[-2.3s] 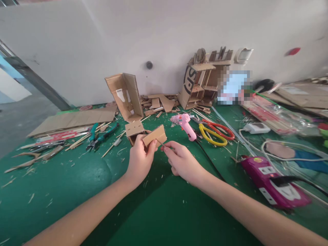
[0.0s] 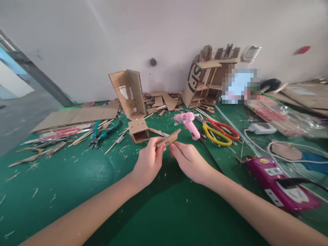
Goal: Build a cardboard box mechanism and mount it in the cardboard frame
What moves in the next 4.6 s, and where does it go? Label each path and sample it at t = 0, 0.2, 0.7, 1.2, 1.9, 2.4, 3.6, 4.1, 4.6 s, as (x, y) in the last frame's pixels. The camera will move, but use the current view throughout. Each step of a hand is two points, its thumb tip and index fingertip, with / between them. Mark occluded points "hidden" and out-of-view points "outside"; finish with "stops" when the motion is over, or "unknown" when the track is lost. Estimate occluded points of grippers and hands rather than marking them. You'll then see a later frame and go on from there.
small cardboard panel with white label: (169, 139) (168, 139) (167, 139) (173, 144) (165, 144) (164, 141) stops
thin metal rod: hidden hidden (172, 147) (186, 140) (175, 136) stops
left hand: (163, 146)/(164, 140) (162, 143)/(162, 141) (161, 142)/(160, 143) (161, 148)/(167, 143) (168, 157)/(163, 148) (165, 151)/(163, 146) unknown
right hand: (170, 145)/(174, 158) (171, 145)/(176, 158) (176, 159)/(181, 170) (197, 147)/(199, 151) (194, 136)/(200, 136) (189, 129)/(193, 128) (192, 162)/(195, 159) (191, 160)/(195, 157) (196, 165)/(190, 153)

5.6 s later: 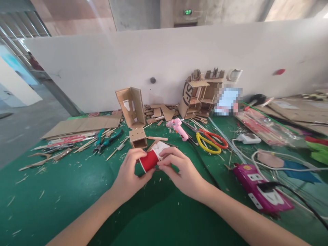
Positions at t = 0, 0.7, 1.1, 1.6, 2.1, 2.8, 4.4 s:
spool of red thread: (149, 161) (135, 153) (136, 156) (132, 159) (126, 149) (107, 143) (112, 126)
left hand: (151, 166)/(147, 155) (135, 149)/(136, 146) (134, 153)/(139, 145) (131, 148)/(135, 142) (117, 141)/(126, 142) (102, 134)/(104, 138) (113, 120)/(113, 123)
right hand: (161, 164)/(160, 169) (162, 167)/(160, 166) (170, 154)/(179, 162) (174, 148)/(181, 158) (184, 140)/(193, 150) unknown

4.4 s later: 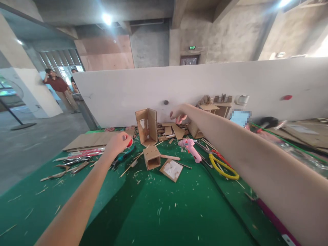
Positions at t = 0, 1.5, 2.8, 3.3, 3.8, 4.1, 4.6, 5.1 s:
spool of red thread: (129, 143) (131, 126) hidden (135, 130) (131, 131) (133, 133) (121, 129) hidden
left hand: (131, 137)/(129, 140) (129, 120)/(131, 121) unknown
right hand: (169, 119)/(170, 118) (144, 122)/(145, 122) (163, 116)/(163, 112) (145, 120)/(140, 122) (148, 121)/(147, 122) (158, 107)/(152, 108) (174, 102)/(169, 102) (190, 105)/(185, 104)

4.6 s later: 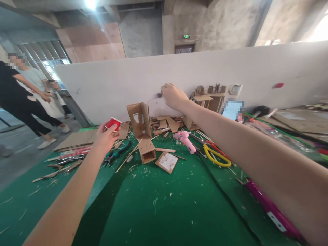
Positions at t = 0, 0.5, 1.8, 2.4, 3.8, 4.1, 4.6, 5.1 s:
spool of red thread: (113, 125) hidden (138, 137) (143, 135) (147, 132) (148, 133) (153, 138) (149, 137)
right hand: (166, 94)/(162, 95) (183, 96)/(178, 96) (148, 162)/(149, 144) (153, 145)/(153, 147) (162, 145)/(156, 148) (162, 144)/(156, 147) (165, 143)/(159, 137) (164, 142)/(156, 140)

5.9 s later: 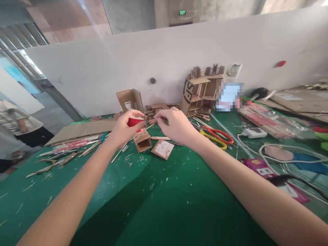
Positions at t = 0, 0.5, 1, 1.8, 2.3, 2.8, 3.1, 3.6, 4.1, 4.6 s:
spool of red thread: (136, 125) (137, 130) (142, 139) (132, 143) (132, 140) (134, 140) (136, 140) (135, 139) (135, 140) (139, 142)
utility knife: hidden hidden hidden hidden hidden hidden hidden (175, 134) (167, 143) (166, 143)
right hand: (160, 119)/(155, 124) (158, 121)/(154, 125) (159, 122)/(154, 125) (162, 124)/(157, 125) (190, 107)/(184, 107) (194, 137)/(196, 136) (197, 134)/(198, 133) (180, 136)/(183, 142) (170, 146)/(169, 150) (167, 143)/(171, 153)

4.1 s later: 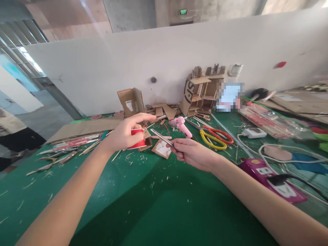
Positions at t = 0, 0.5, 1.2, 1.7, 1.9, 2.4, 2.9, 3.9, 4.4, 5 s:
spool of red thread: (136, 139) (140, 141) (142, 143) (145, 144) (146, 142) (151, 141) (157, 141) (159, 140) (143, 130) (149, 142)
utility knife: (168, 141) (167, 142) (167, 144) (167, 145) (167, 144) (170, 141) (167, 139) (169, 140) (188, 124) (199, 126)
left hand: (144, 134)/(157, 119) (149, 136)/(160, 121) (151, 140)/(164, 124) (151, 137)/(165, 125) (151, 131)/(165, 126) (156, 127)/(160, 132) (158, 128)/(157, 135) (158, 127)/(160, 134) (140, 119)/(143, 124) (155, 129)/(161, 129)
right hand: (171, 144)/(170, 148) (168, 142)/(171, 152) (168, 142)/(172, 154) (168, 142)/(174, 156) (168, 143)/(174, 156) (170, 141)/(177, 155) (169, 138)/(175, 156) (170, 139)/(177, 157) (194, 124)/(195, 142) (202, 127)/(205, 118)

